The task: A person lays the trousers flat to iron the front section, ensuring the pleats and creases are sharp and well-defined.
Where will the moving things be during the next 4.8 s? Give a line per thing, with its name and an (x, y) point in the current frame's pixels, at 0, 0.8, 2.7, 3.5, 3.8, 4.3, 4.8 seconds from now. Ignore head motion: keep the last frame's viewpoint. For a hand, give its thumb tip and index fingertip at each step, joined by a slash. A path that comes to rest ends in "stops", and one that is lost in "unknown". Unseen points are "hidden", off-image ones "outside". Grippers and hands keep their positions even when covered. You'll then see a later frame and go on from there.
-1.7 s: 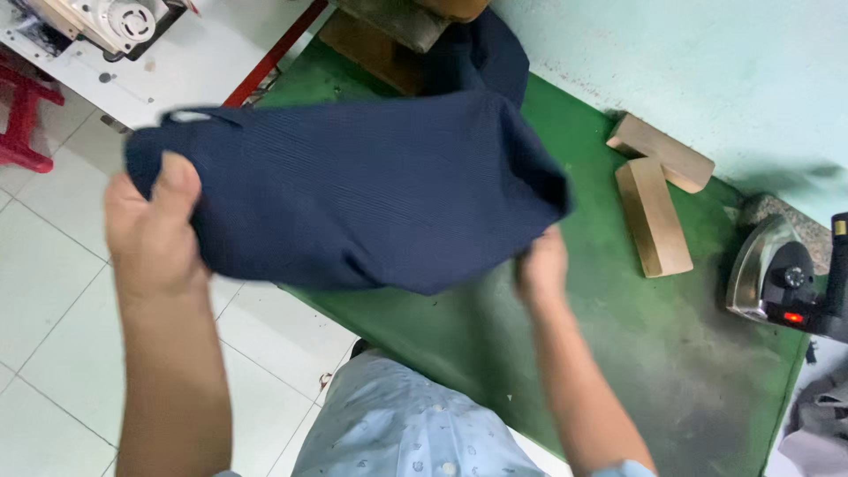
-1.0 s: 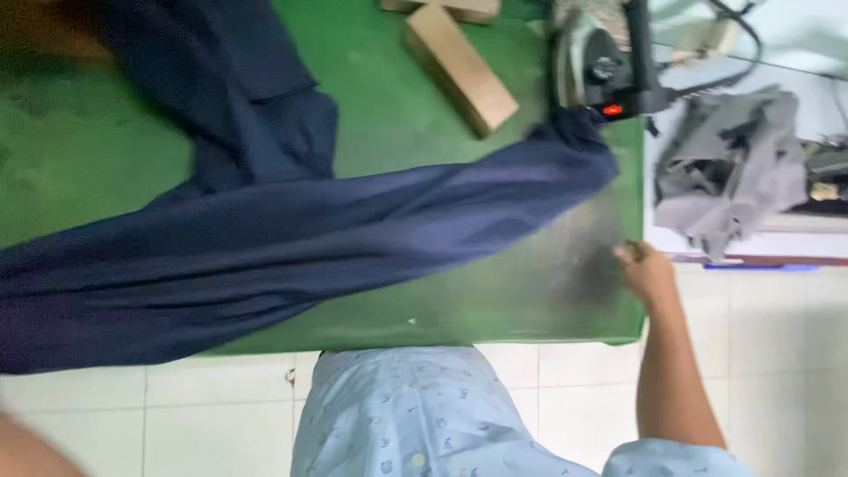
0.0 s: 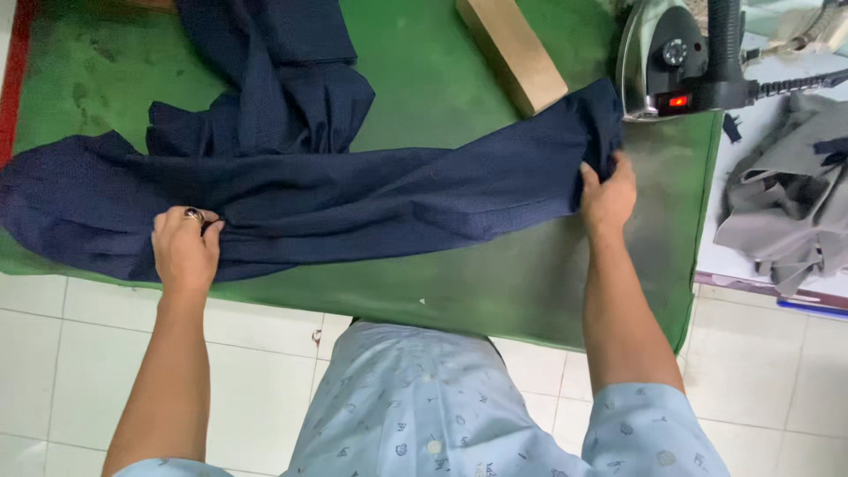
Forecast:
navy blue trousers: (272, 192) (301, 213) (362, 64) (292, 196) (311, 183) (304, 179) (310, 187)
left hand: (221, 227)/(217, 222) (469, 265)/(470, 254) (5, 172)/outside (168, 259)/(161, 251) (318, 186)/(333, 169) (364, 209)/(359, 189) (428, 253)/(434, 224)
right hand: (586, 168)/(616, 155) (645, 257)/(650, 261) (767, 183)/(754, 192) (566, 290)/(581, 309) (567, 249)/(587, 256) (582, 241)/(590, 245) (579, 252)/(584, 255)

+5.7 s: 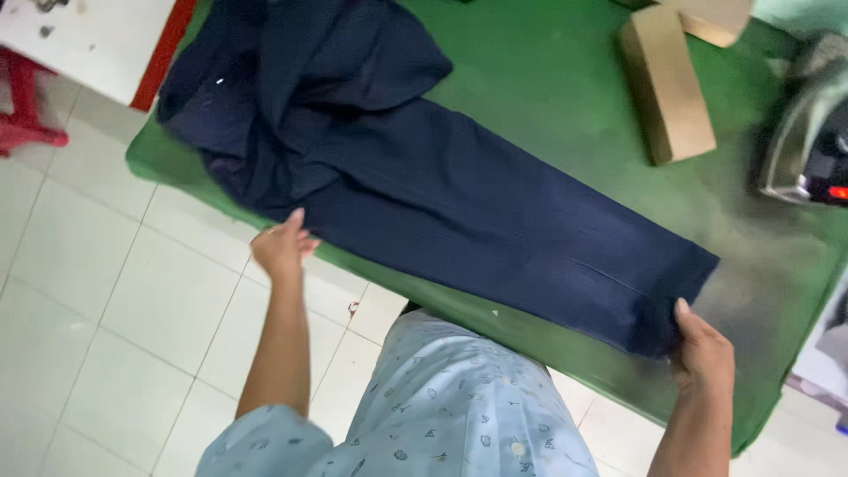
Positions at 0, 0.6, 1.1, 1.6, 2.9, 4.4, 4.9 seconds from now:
navy blue trousers: (384, 166) (446, 222) (360, 103) (366, 170) (391, 168) (334, 122) (322, 118)
left hand: (300, 218)/(301, 234) (323, 183)/(336, 173) (245, 127)/(234, 137) (253, 225)/(233, 240) (415, 239)/(416, 198) (436, 212)/(426, 184) (409, 182)/(394, 165)
right hand: (688, 305)/(678, 315) (331, 169)/(371, 151) (778, 224)/(761, 254) (669, 295)/(670, 314) (704, 301)/(704, 321) unknown

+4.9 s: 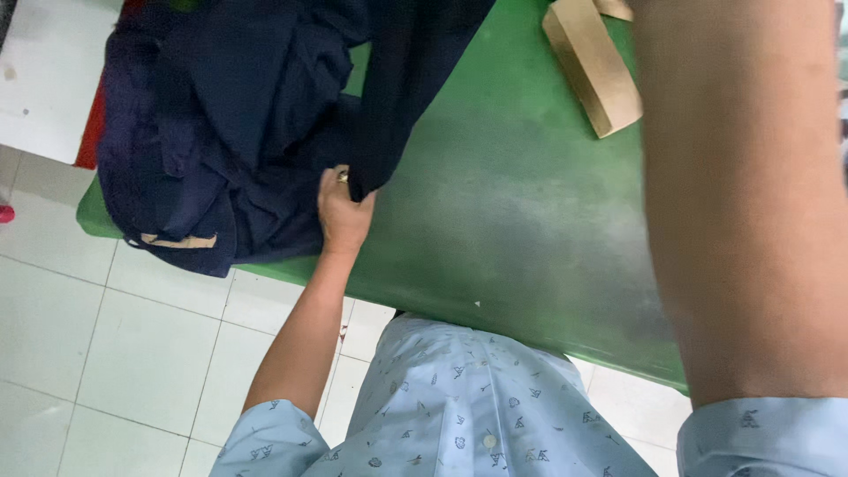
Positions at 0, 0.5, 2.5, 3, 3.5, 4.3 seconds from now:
navy blue trousers: (278, 139) (331, 178) (290, 159) (282, 164) (346, 111) (316, 194)
left hand: (372, 194)/(354, 178) (397, 257)/(402, 243) (405, 220)/(393, 222) (381, 223)/(377, 216) unknown

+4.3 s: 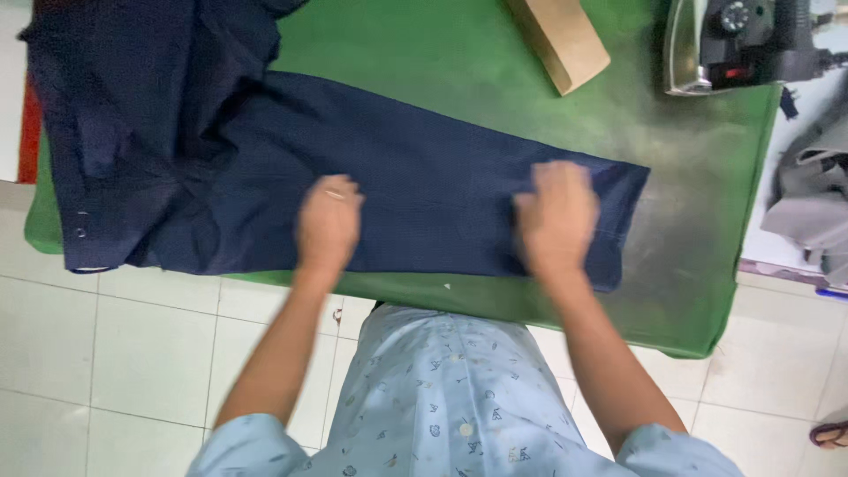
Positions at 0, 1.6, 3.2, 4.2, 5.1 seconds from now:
navy blue trousers: (285, 166) (299, 167) (250, 113) (321, 167) (333, 167)
left hand: (361, 202)/(359, 196) (381, 228)/(376, 202) (345, 194)/(340, 187) (524, 258)/(528, 240) (554, 297)/(572, 272)
right hand: (524, 201)/(541, 174) (597, 286)/(616, 292) (758, 23)/(774, 22) (606, 277)/(630, 273) (595, 284)/(598, 278)

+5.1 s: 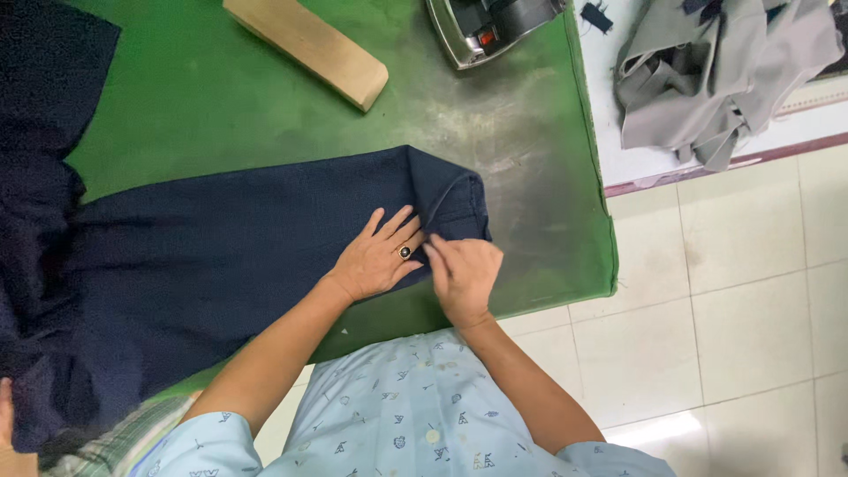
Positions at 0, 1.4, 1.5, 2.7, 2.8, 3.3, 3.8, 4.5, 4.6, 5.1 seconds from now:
steam iron with black handle: (488, 21) (488, 21) (488, 21) (325, 261) (294, 268) (281, 273) (384, 245) (452, 258) (459, 256) (465, 262)
left hand: (423, 272)/(427, 238) (357, 271)/(342, 245) (399, 267)/(385, 233) (298, 294)/(250, 236) (257, 304)/(205, 256) (360, 326)/(355, 325) (530, 287)/(489, 243) (461, 316)/(455, 313) (403, 312)/(382, 302) (362, 276)/(328, 245)
right hand: (432, 252)/(432, 244) (418, 220)/(435, 181) (420, 218)/(437, 180) (287, 300)/(333, 267) (257, 307)/(297, 273) (247, 319)/(274, 270) (358, 291)/(374, 238) (423, 303)/(440, 255) (429, 301)/(449, 255) (434, 301)/(465, 261)

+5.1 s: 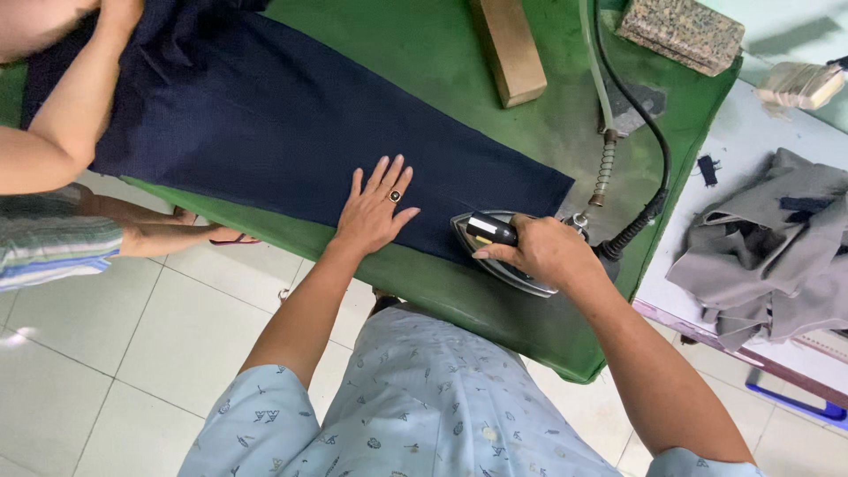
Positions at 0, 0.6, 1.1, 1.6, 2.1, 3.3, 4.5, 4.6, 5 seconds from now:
steam iron with black handle: (521, 252) (487, 224) (396, 174) (366, 196) (413, 230) (412, 236) (512, 279) (532, 292) (565, 316)
left hand: (418, 217)/(412, 175) (397, 204)/(388, 173) (321, 177)/(304, 148) (261, 203)/(237, 177) (320, 198)/(305, 168) (290, 202)/(268, 178) (382, 185)/(371, 146) (393, 184)/(383, 146) (447, 233)/(446, 215)
right hand: (482, 259)/(520, 253) (450, 220)/(489, 220) (334, 164)/(381, 163) (303, 208)/(345, 198) (354, 247)/(397, 231) (358, 237)/(394, 227) (475, 278)/(510, 273) (499, 286)/(532, 289) (535, 312)/(568, 317)

